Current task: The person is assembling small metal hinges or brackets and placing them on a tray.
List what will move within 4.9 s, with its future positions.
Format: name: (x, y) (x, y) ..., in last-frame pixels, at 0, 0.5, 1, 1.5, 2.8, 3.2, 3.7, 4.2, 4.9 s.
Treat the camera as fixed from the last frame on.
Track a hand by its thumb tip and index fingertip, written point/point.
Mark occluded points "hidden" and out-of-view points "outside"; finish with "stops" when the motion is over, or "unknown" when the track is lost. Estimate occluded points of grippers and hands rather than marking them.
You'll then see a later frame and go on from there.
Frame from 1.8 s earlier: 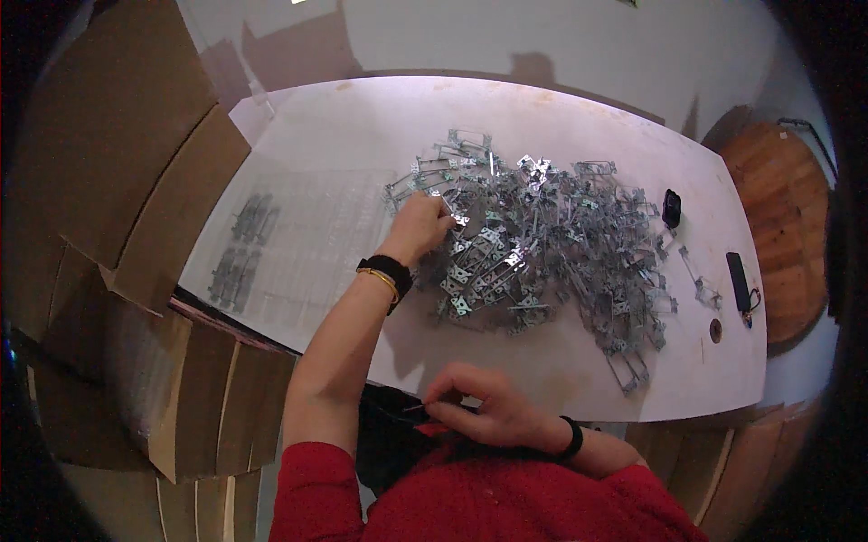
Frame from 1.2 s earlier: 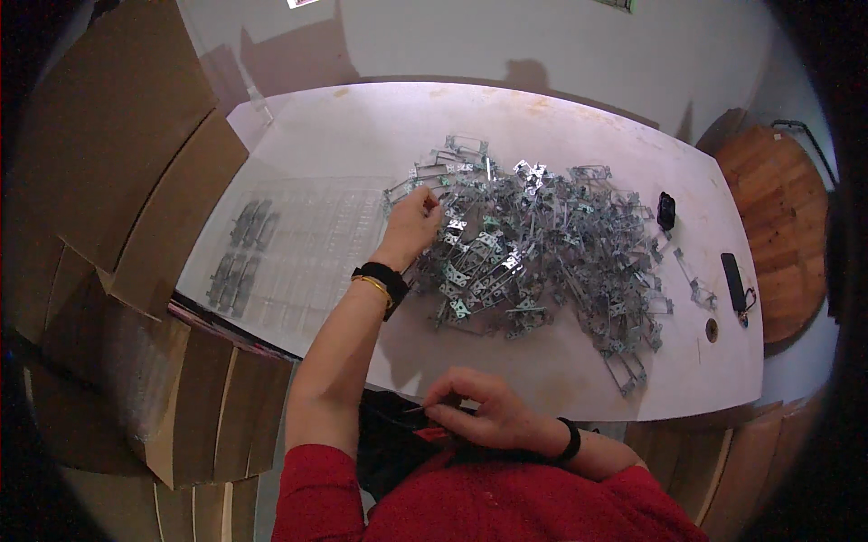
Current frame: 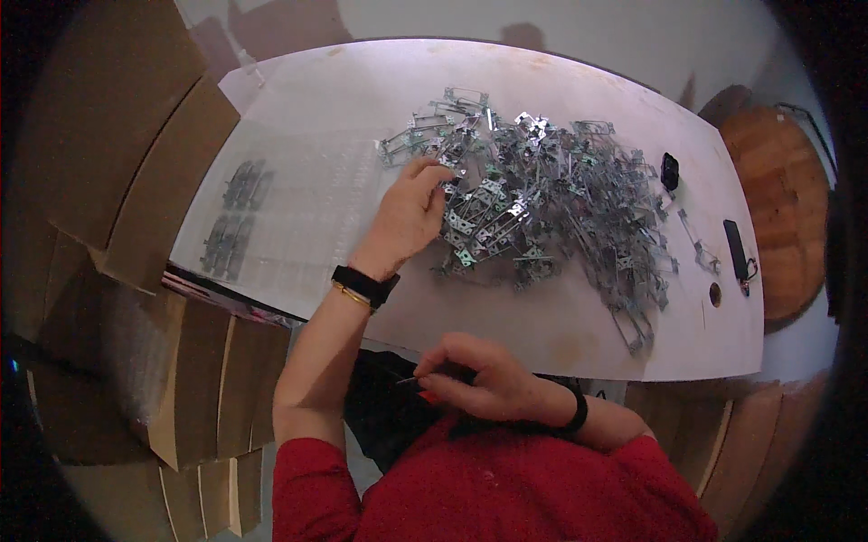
metal hinge bracket: hidden hidden hidden (474, 199) (359, 331) (325, 354) (326, 354) (330, 351) (336, 353)
thin metal pin tool: (407, 381) (412, 388) (421, 384) (422, 377) (376, 332) (313, 341) (319, 343) (327, 343) (337, 343)
left hand: (440, 189)/(451, 175) (478, 229)/(466, 219) (475, 220)/(457, 200) (467, 203)/(462, 200) (329, 334)/(362, 313) (301, 367)/(335, 350) (303, 371)/(335, 353) (315, 374)/(336, 354) (318, 370)/(345, 356)
right hand: (429, 385)/(425, 373) (433, 389)/(430, 380) (440, 383)/(438, 375) (443, 381)/(441, 371) (396, 344)/(391, 339) (340, 345)/(318, 345) (344, 336)/(320, 338) (349, 353)/(330, 345) (353, 347)/(337, 338)

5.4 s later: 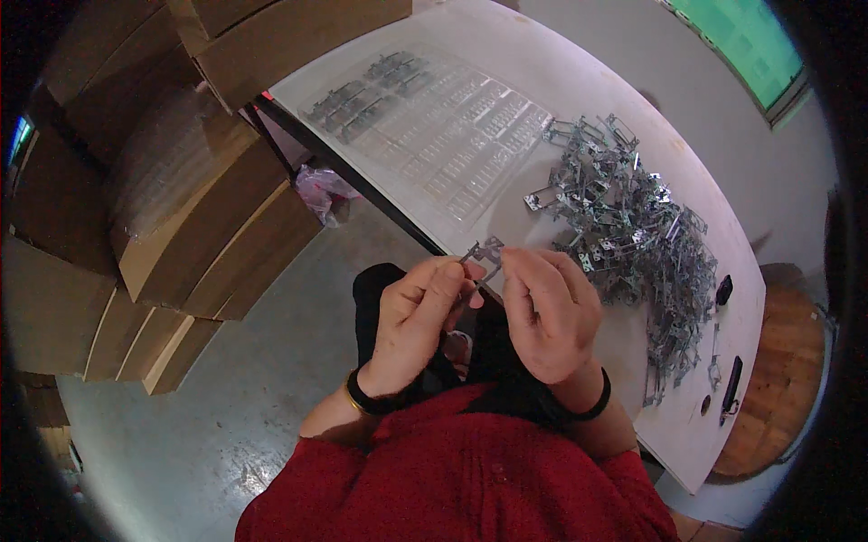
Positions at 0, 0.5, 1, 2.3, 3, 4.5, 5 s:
thin metal pin tool: hidden hidden hidden hidden (519, 257) (503, 265) hidden
right hand: (513, 277)/(512, 247) (512, 277)/(513, 249) (513, 276)/(514, 247) (523, 276)/(516, 261) (537, 272)/(542, 258) (514, 284)/(516, 266) (516, 281)/(517, 265)

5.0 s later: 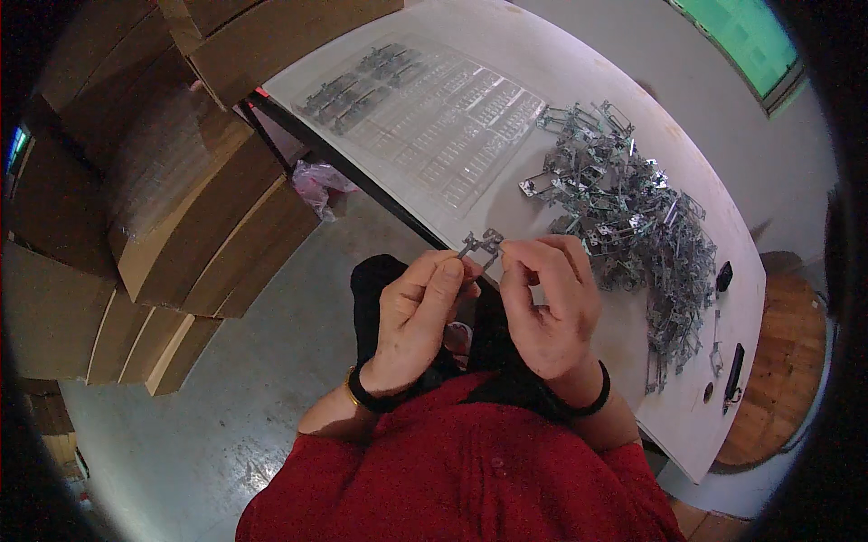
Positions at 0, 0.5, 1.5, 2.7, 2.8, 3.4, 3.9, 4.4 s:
left hand: (449, 265)/(472, 265) (450, 266)/(472, 269) (444, 264)/(469, 268) (448, 268)/(470, 267) (449, 268)/(470, 266) (430, 253)/(460, 267) (437, 258)/(465, 267) (442, 264)/(466, 270)

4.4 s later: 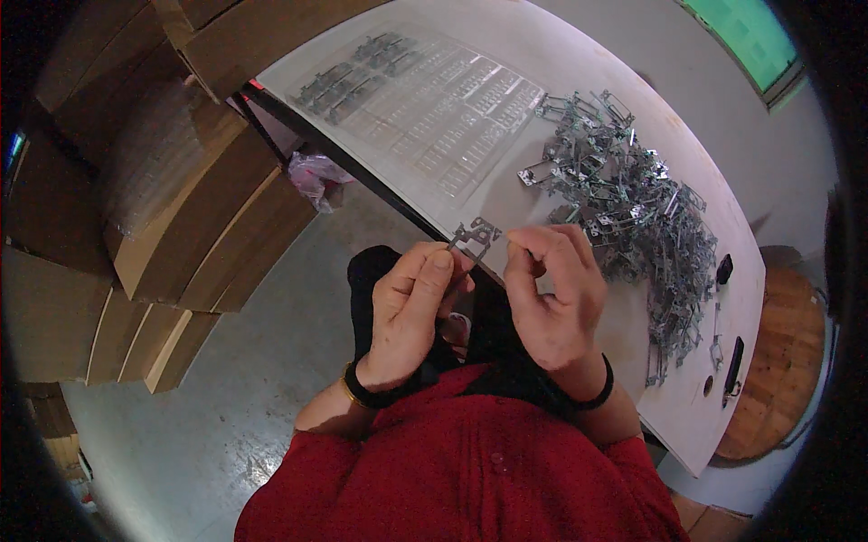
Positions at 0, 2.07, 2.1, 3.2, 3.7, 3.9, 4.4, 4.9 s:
metal hinge bracket: (469, 245) (475, 253) (475, 252) (471, 307) (464, 303) (467, 305) (449, 251) (459, 243)
thin metal pin tool: (503, 237) (483, 263) (479, 266) (477, 257) (475, 259) (478, 261) (514, 236) (502, 242)
left hand: (438, 255)/(463, 261) (432, 241)/(454, 230) (427, 240)/(447, 228) (469, 269)/(472, 249) (456, 262)/(455, 253) (461, 263)/(461, 255) (427, 240)/(429, 237) (443, 260)/(449, 249)
right hand: (519, 252)/(520, 237) (496, 267)/(491, 258) (497, 267)/(492, 258) (492, 266)/(488, 256) (513, 257)/(505, 244) (500, 268)/(494, 255) (528, 252)/(527, 251) (518, 262)/(521, 248)

